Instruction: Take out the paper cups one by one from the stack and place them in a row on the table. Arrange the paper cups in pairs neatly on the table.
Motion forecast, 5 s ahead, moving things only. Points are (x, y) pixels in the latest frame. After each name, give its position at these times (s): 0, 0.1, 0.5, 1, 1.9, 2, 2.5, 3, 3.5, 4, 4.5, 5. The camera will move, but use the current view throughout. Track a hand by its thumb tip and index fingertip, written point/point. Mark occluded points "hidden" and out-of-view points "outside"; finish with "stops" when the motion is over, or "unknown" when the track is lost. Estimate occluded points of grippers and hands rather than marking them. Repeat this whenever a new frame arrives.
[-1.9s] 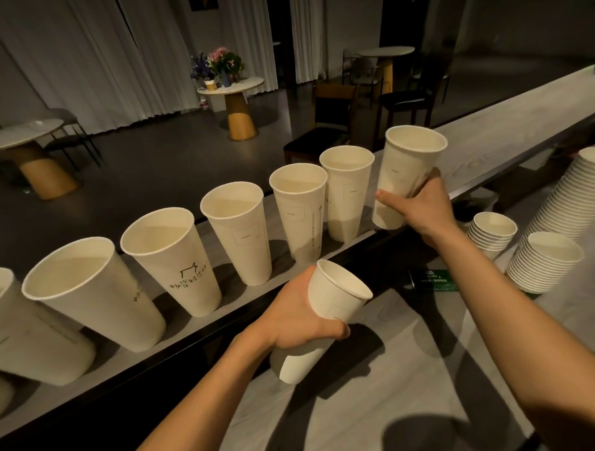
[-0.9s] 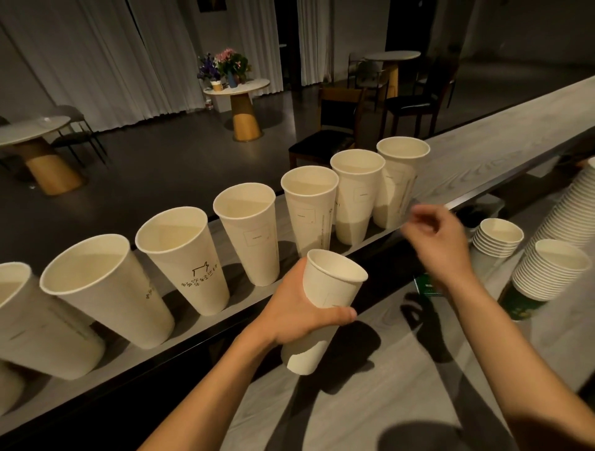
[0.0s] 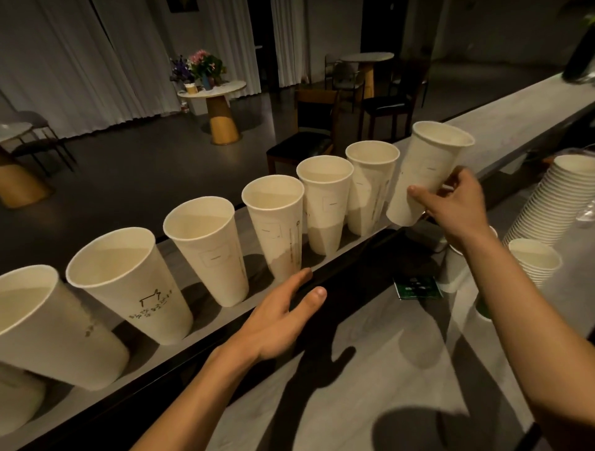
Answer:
tall white paper cup: (426, 172) (422, 172) (408, 171) (407, 170) (397, 201) (397, 201) hidden hidden hidden hidden hidden hidden
left hand: (322, 289)/(313, 262) (321, 289)/(314, 262) (322, 290)/(315, 263) (323, 292)/(314, 263) (221, 387)/(208, 326) (167, 427)/(157, 356) outside outside outside outside outside outside
right hand: (410, 188)/(438, 168) (405, 186)/(432, 167) (393, 187)/(417, 164) (393, 187)/(417, 164) (254, 352)/(255, 325) (200, 394)/(203, 355) outside outside outside outside outside outside

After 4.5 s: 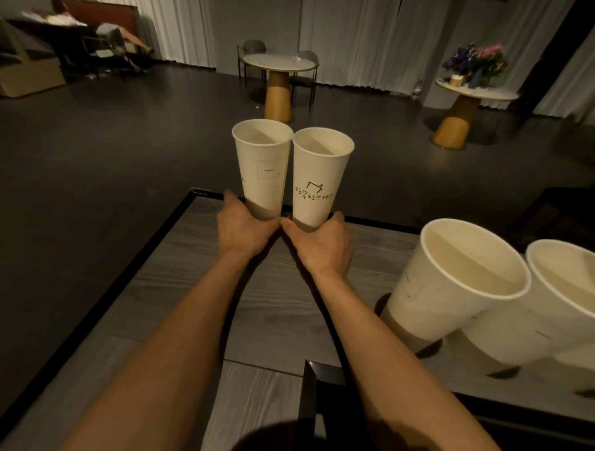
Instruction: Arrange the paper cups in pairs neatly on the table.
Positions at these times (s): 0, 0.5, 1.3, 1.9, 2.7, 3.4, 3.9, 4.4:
white paper cup with green lettering: (450, 286) (450, 286) (435, 287) (383, 215) (378, 190) stops
tall white paper cup: (530, 309) (530, 309) (539, 312) (461, 235) (440, 200) (436, 204) stops
tall white paper cup: (569, 370) (569, 370) (569, 370) (569, 370) (569, 370) (569, 370) (569, 370) (544, 269)
left hand: (287, 219)/(244, 199) (286, 287)/(266, 257) (451, 357)/(376, 283) (385, 262)/(355, 231) (384, 240)/(345, 215) (483, 384)/(451, 357) outside/(552, 322) (560, 324)/(509, 280)
right hand: (280, 219)/(323, 216) (281, 327)/(287, 308) (476, 357)/(530, 333) (424, 271)/(456, 252) (401, 246)/(437, 230) (541, 399)/(525, 390) outside outside

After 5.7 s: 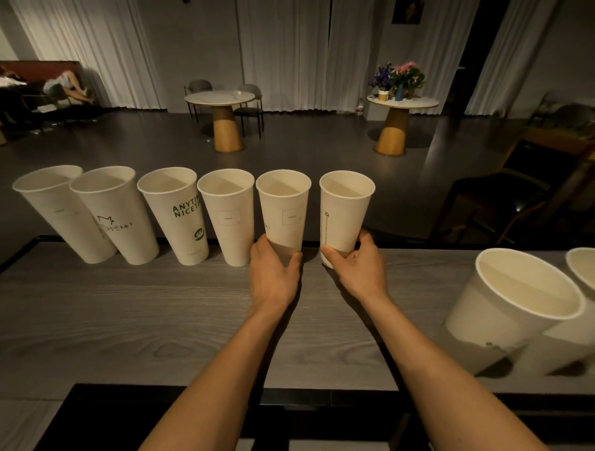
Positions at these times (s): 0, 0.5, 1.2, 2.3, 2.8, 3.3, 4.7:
white paper cup with black drawing and characters: (507, 312) (507, 312) (507, 312) (392, 216) (391, 220) stops
tall white paper cup: (562, 321) (562, 321) (562, 321) (447, 221) stops
tall white paper cup: outside outside outside outside outside outside (521, 237)
tall white paper cup: outside outside outside outside outside outside (589, 247)
left hand: (299, 251)/(272, 234) (304, 279)/(266, 257) (520, 397)/(430, 310) (405, 253)/(375, 232) (414, 268)/(371, 247) (447, 333)/(429, 313) (533, 277)/(493, 246)
right hand: (321, 248)/(348, 232) (323, 284)/(351, 264) (568, 374)/outside (423, 256)/(447, 233) (414, 267)/(442, 238) (449, 338)/(474, 294) (550, 282)/(572, 269)

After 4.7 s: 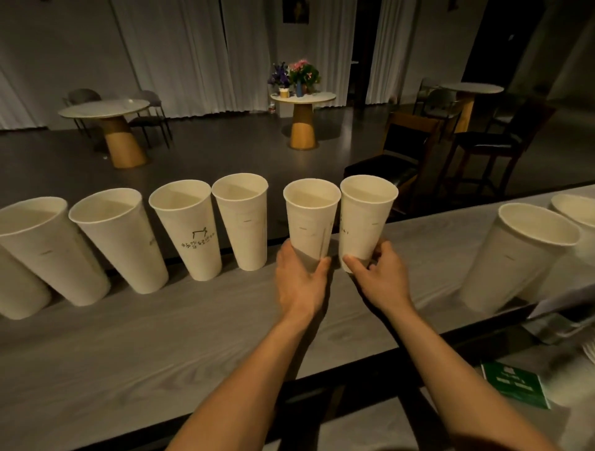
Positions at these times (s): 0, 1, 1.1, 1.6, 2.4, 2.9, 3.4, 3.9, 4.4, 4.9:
tall white paper cup: (311, 223) (297, 212) stops
tall white paper cup: (363, 221) (341, 207) stops
tall white paper cup: (513, 258) (513, 258) (513, 258) (513, 258) (514, 252) (398, 204) (384, 193) stops
tall white paper cup: (564, 242) (564, 242) (564, 242) (564, 242) (572, 242) (453, 207) (423, 190) (425, 189) stops
left hand: (328, 258)/(297, 235) (326, 265)/(280, 242) (328, 276)/(289, 249) (410, 336)/(396, 320) (526, 298)/(479, 263) (412, 238)/(380, 218) (395, 222)/(364, 213) (397, 224)/(366, 217) (397, 223)/(367, 216) (406, 226)/(370, 219)
right hand: (345, 259)/(365, 242) (326, 261)/(356, 243) (331, 272)/(357, 249) (427, 334)/(421, 313) (520, 285)/(551, 259) (429, 238)/(450, 220) (404, 224)/(420, 202) (401, 225)/(417, 205) (404, 226)/(421, 207) (404, 226)/(424, 213)

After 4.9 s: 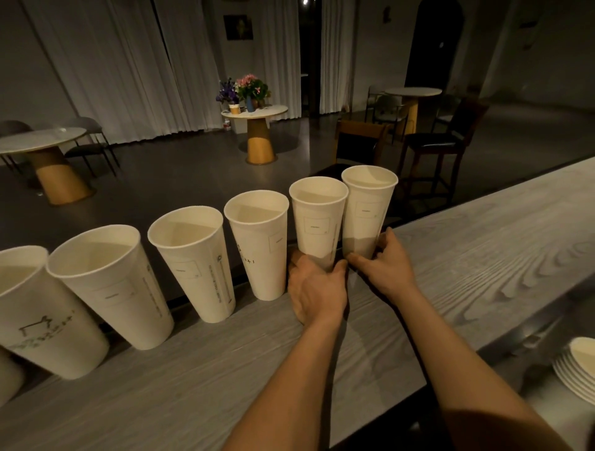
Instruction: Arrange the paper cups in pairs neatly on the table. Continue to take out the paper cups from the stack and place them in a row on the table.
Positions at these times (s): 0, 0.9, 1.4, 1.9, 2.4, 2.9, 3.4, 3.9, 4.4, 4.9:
left hand: (345, 258)/(305, 253) (345, 418)/(317, 354) outside unknown
right hand: (344, 258)/(367, 237) (362, 405)/(368, 370) outside unknown

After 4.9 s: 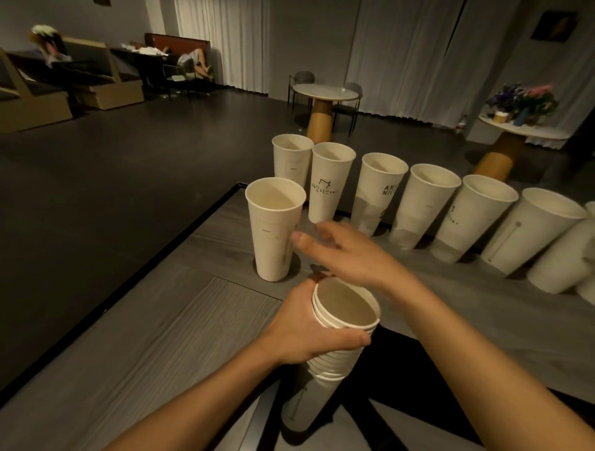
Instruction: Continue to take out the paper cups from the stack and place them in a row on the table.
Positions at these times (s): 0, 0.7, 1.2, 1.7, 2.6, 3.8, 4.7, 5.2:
stack of tall white paper cups: (327, 358) (328, 369) (329, 373) (327, 373) (337, 378) (331, 387) (335, 385) (350, 387)
tall white paper cup: hidden (366, 299) (409, 227) (324, 239) (325, 248) stops
tall white paper cup: hidden hidden hidden hidden (357, 327) (419, 287) (389, 260) (395, 260)
left hand: (363, 331)/(346, 283) (370, 343)/(364, 293) (371, 354)/(355, 296) (367, 344)/(349, 292) (372, 366)/(366, 294) (379, 351)/(365, 300) (387, 362)/(369, 313) (418, 379)/(403, 319)
right hand: (288, 232)/(307, 228) (348, 285)/(355, 227) (398, 215)/(425, 172) (304, 254)/(330, 213) (336, 329)/(362, 320) (401, 284)/(421, 233) (377, 264)/(417, 234) (385, 327)/(400, 335)

